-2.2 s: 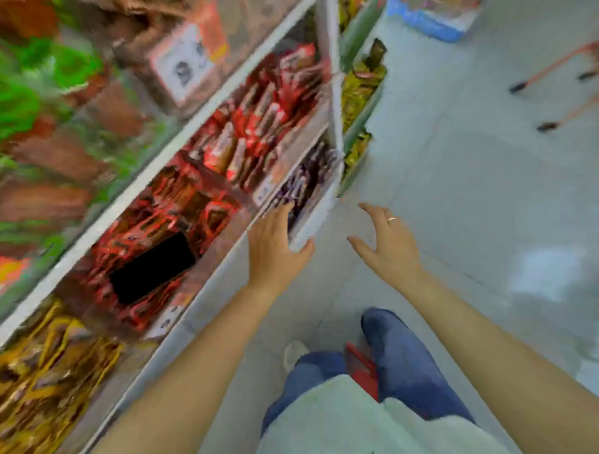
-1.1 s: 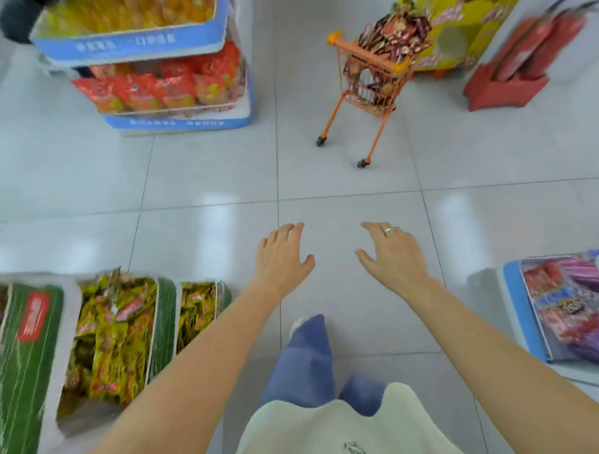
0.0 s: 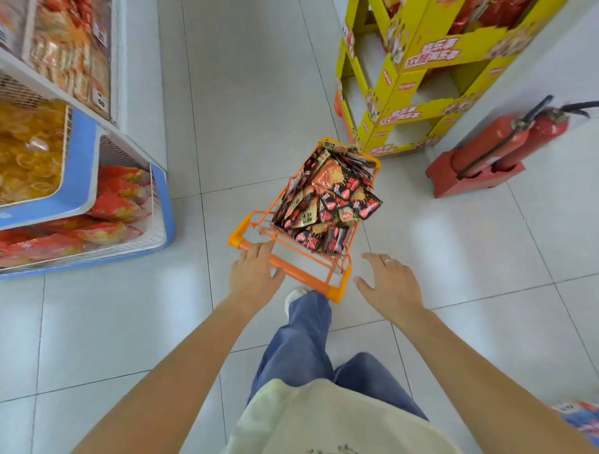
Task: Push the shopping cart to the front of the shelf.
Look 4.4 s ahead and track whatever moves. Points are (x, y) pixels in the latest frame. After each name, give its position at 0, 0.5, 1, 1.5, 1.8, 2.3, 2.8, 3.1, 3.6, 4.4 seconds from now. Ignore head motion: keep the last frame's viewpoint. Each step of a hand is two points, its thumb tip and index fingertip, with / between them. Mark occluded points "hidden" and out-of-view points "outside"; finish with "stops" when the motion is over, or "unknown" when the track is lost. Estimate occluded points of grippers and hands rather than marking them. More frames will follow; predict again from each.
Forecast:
small orange shopping cart: (320, 211) (322, 220) (321, 235) (316, 268) (309, 303) (293, 366) (260, 444) outside outside outside
left hand: (278, 266)/(269, 243) (254, 242)/(245, 215) (269, 288)/(250, 267) (284, 384)/(257, 366) outside/(267, 450) outside outside outside outside outside
right hand: (357, 274)/(364, 251) (342, 263)/(349, 271) (359, 300)/(367, 276) (385, 367)/(384, 334) (397, 421)/(387, 386) outside outside outside outside outside

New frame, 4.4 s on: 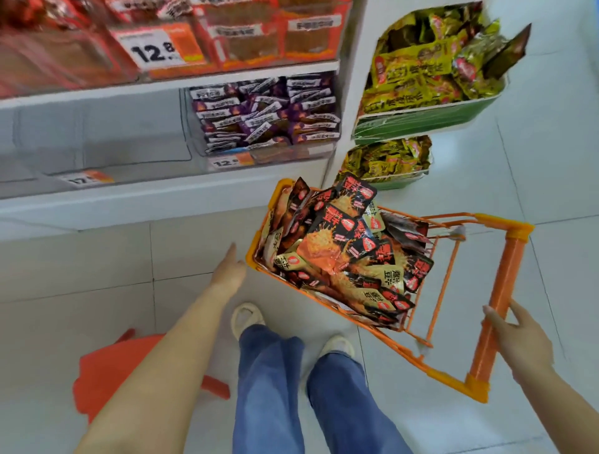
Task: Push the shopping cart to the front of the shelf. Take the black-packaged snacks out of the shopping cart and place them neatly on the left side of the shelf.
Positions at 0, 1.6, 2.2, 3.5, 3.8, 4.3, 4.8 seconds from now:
small orange shopping cart: (360, 267) (256, 233) (246, 231) (202, 230) (189, 232) (138, 230) (138, 230)
black tofu snack packet: (351, 198) (351, 198) (351, 198) (115, 161) (59, 165) outside outside
left hand: (245, 259)/(232, 242) (136, 265)/(133, 261) (126, 216)/(129, 220) (62, 213)/(66, 221) (42, 217)/(53, 222) outside/(3, 237) outside
right hand: (483, 302)/(502, 298) (324, 208)/(340, 197) (315, 199)/(345, 189) (104, 169)/(105, 153) (44, 158)/(45, 150) outside outside

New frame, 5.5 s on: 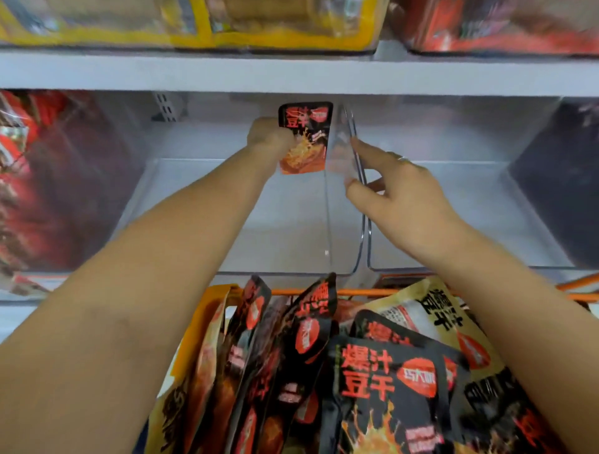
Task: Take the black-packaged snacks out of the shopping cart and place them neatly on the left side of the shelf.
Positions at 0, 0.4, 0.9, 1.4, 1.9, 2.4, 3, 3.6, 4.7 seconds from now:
black tofu snack packet: (305, 138) (304, 136) (301, 104) stops
black tofu snack packet: (307, 328) (307, 328) (307, 328) (374, 254) (280, 161) (299, 141) (298, 115) stops
black tofu snack packet: hidden hidden hidden hidden (264, 335) (264, 335) (264, 335) (303, 300) (304, 150)
left hand: (295, 139)/(294, 138) (282, 114)/(254, 126) (295, 235)/(303, 222) (319, 214)/(313, 191) (271, 175)/(267, 159) (289, 147)/(283, 137) (314, 239)/(327, 241) (345, 120)/(330, 186) (299, 152)/(276, 142)
right hand: (346, 176)/(349, 129) (345, 174)/(349, 131) (309, 271)/(387, 300) (412, 180)/(429, 214) (343, 168)/(349, 157) (355, 160)/(352, 125) (347, 178)/(358, 149) (310, 286)/(315, 310) (354, 177)/(362, 134)

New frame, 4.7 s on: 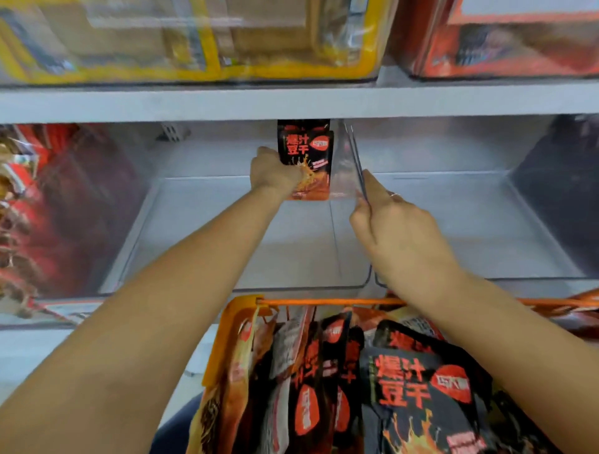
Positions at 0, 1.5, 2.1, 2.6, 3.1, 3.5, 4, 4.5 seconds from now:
black tofu snack packet: (306, 166) (317, 145) (317, 145) (317, 145) (317, 145) (317, 145) (317, 145) hidden
black tofu snack packet: (416, 417) (298, 217) (300, 185) (308, 175) (317, 225) stops
black tofu snack packet: hidden hidden hidden (292, 378) (299, 352) (310, 311) (303, 218) (307, 181)
left hand: (301, 168)/(278, 158) (288, 217)/(285, 212) (296, 200)/(287, 183) (305, 193)/(284, 170) outside/(276, 416) (274, 223)/(215, 353) (291, 219)/(286, 223) (299, 178)/(285, 183)
right hand: (358, 193)/(363, 150) (353, 212)/(375, 162) (354, 214)/(369, 162) (354, 213)/(369, 161) (376, 272)/(382, 222) (375, 239)/(341, 245) (368, 206)/(373, 192) (353, 238)/(363, 181)

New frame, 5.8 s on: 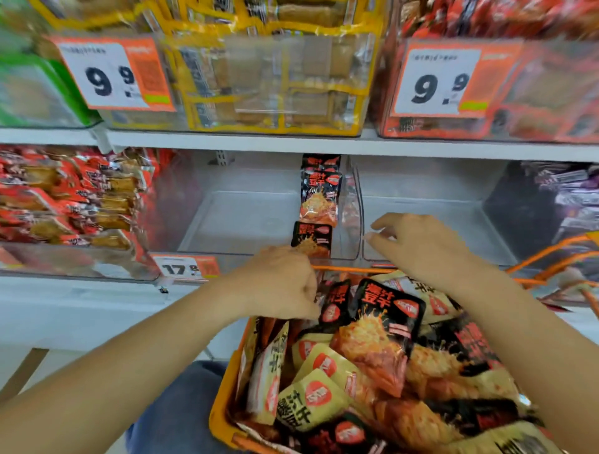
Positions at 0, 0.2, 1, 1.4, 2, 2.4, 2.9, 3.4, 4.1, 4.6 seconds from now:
black tofu snack packet: hidden (322, 260) (306, 199) (312, 241) (322, 209) stops
black tofu snack packet: hidden hidden hidden hidden hidden hidden hidden (333, 262) (339, 241) (312, 225)
left hand: (329, 311)/(297, 306) (329, 245)/(314, 260) (302, 200)/(295, 200) (304, 247)/(291, 239) (324, 210)/(303, 196) (341, 279)/(317, 281) (338, 260)/(306, 266) (324, 224)/(309, 239) (316, 199)/(314, 195) (316, 222)/(312, 217)
right hand: (363, 227)/(367, 218) (364, 210)/(364, 225) (357, 194)/(368, 180) (353, 234)/(356, 204) (355, 234)/(359, 202) (353, 235)/(356, 206) (386, 194)/(368, 200) (368, 187)/(344, 210) (361, 194)/(359, 200) (350, 227)/(353, 207)

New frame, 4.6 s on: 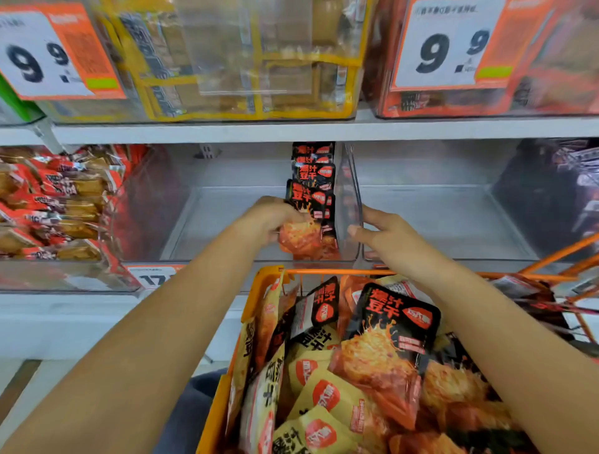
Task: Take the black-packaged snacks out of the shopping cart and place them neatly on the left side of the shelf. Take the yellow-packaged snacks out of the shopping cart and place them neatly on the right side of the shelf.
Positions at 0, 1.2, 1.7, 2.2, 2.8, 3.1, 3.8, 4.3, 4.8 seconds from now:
black tofu snack packet: (305, 221) (319, 215) stops
black tofu snack packet: (314, 309) (311, 278) (323, 208) (318, 238) (324, 247) stops
yellow tofu snack packet: hidden hidden hidden hidden hidden (302, 255) (425, 193) (370, 175) (369, 167)
left hand: (309, 218)/(304, 213) (333, 238)/(301, 259) (308, 187)/(296, 206) (311, 239)/(294, 240) (296, 283)/(261, 289) (295, 219)/(303, 244) (366, 210)/(366, 205) (371, 226)/(359, 215) (363, 229)/(357, 219)
right hand: (346, 224)/(349, 200) (351, 209)/(355, 201) (347, 192)/(353, 183) (348, 239)/(354, 204) (348, 237)/(349, 203) (374, 180)/(373, 202) (431, 211)/(425, 198) (374, 179)/(368, 176) (368, 168)/(388, 165)

